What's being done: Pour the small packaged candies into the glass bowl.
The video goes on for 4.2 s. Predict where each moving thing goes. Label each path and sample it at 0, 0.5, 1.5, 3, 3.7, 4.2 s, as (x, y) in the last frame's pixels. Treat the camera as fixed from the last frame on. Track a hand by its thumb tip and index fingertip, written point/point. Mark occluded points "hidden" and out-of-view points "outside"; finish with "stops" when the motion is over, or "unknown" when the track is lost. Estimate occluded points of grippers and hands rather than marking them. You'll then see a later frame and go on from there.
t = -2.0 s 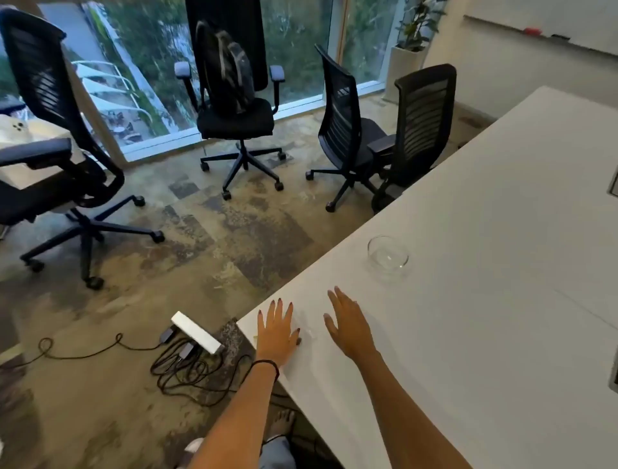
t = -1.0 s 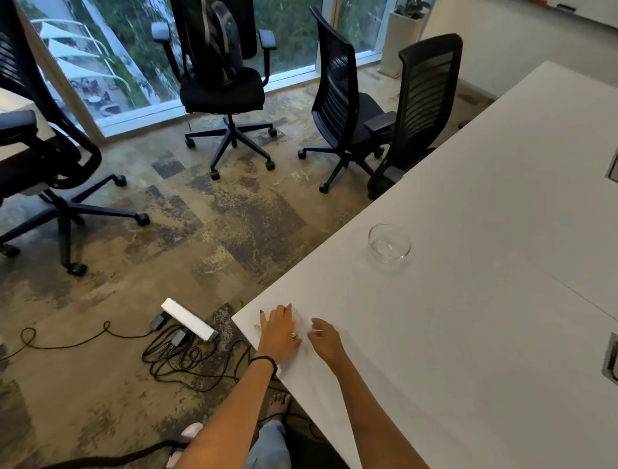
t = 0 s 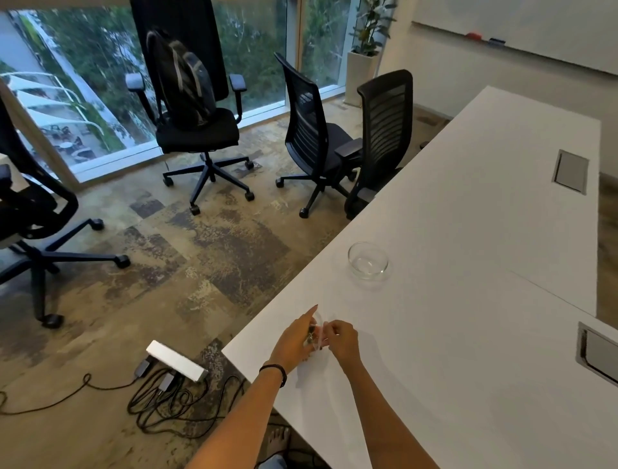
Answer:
clear plastic wrapper: (318, 331) (321, 333) (322, 325) (375, 281) (383, 268) (368, 266)
orange and gold wrapped candies: (316, 335) (319, 336) (321, 335) (380, 287) (386, 266) (368, 260)
left hand: (321, 339)/(317, 306) (317, 343)/(319, 326) (319, 303)/(319, 314) (364, 253)/(371, 259) (368, 260)/(360, 254) (372, 268)/(370, 257)
right hand: (323, 326)/(321, 338) (329, 336)/(324, 345) (329, 312)/(320, 316) (385, 289)/(379, 289) (390, 267)/(402, 268) (373, 267)/(376, 265)

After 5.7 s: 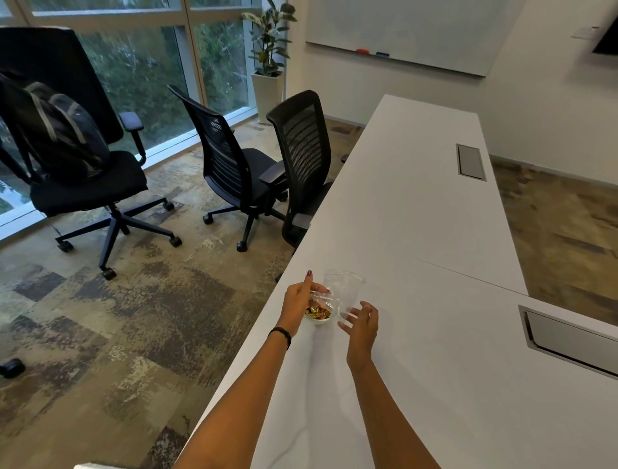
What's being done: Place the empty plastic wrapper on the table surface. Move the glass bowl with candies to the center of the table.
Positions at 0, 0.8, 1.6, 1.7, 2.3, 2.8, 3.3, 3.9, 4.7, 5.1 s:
clear plastic wrapper: (340, 291) (319, 358) (248, 460) (247, 464) (239, 461) hidden hidden hidden hidden hidden
orange and gold wrapped candies: (318, 311) (318, 311) (318, 311) (318, 311) (318, 311) (318, 311) (318, 311) (318, 301) (439, 290) (513, 320)
small glass bowl: (321, 306) (321, 306) (321, 306) (321, 306) (321, 306) (321, 306) (321, 306) (320, 299) (441, 287) (514, 317)
left hand: (310, 275)/(326, 291) (300, 348)/(299, 344) outside outside outside (243, 382)/(251, 368) (290, 311)/(289, 303) (309, 287)/(313, 288) (427, 270)/(424, 270) (501, 299)/(495, 298)
right hand: (364, 307)/(359, 303) (327, 369)/(337, 353) (248, 447)/(257, 425) (251, 447)/(251, 449) (264, 431)/(261, 432) (327, 365)/(323, 361) (343, 319)/(343, 317) (347, 296)/(334, 296) (480, 291)/(456, 284) (561, 328)/(531, 314)

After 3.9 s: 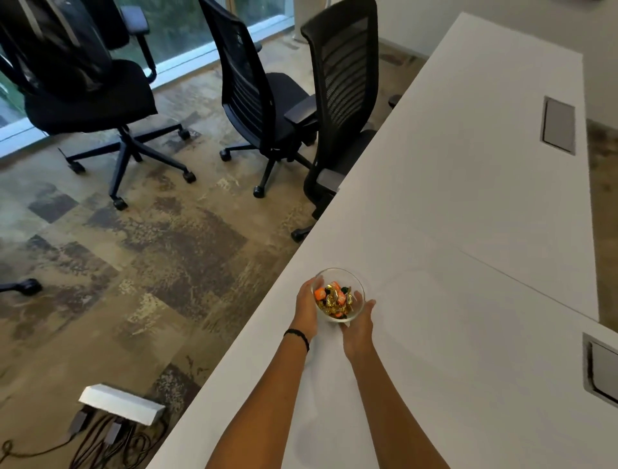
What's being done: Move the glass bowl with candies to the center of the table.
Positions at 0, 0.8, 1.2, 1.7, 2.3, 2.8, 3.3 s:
orange and gold wrapped candies: (334, 300) (507, 331) (608, 396) outside (617, 442) (580, 433) (572, 431)
small glass bowl: (338, 295) (514, 327) outside outside outside (587, 431) (577, 428)
left hand: (326, 280)/(331, 280) (496, 302)/(488, 295) (598, 364)/(584, 353) outside (612, 408)/(594, 396) (576, 404)/(563, 394) (568, 401)/(561, 397)
right hand: (372, 300)/(355, 292) (569, 347)/(529, 320) outside outside outside (610, 446)/(591, 427) (593, 440)/(586, 423)

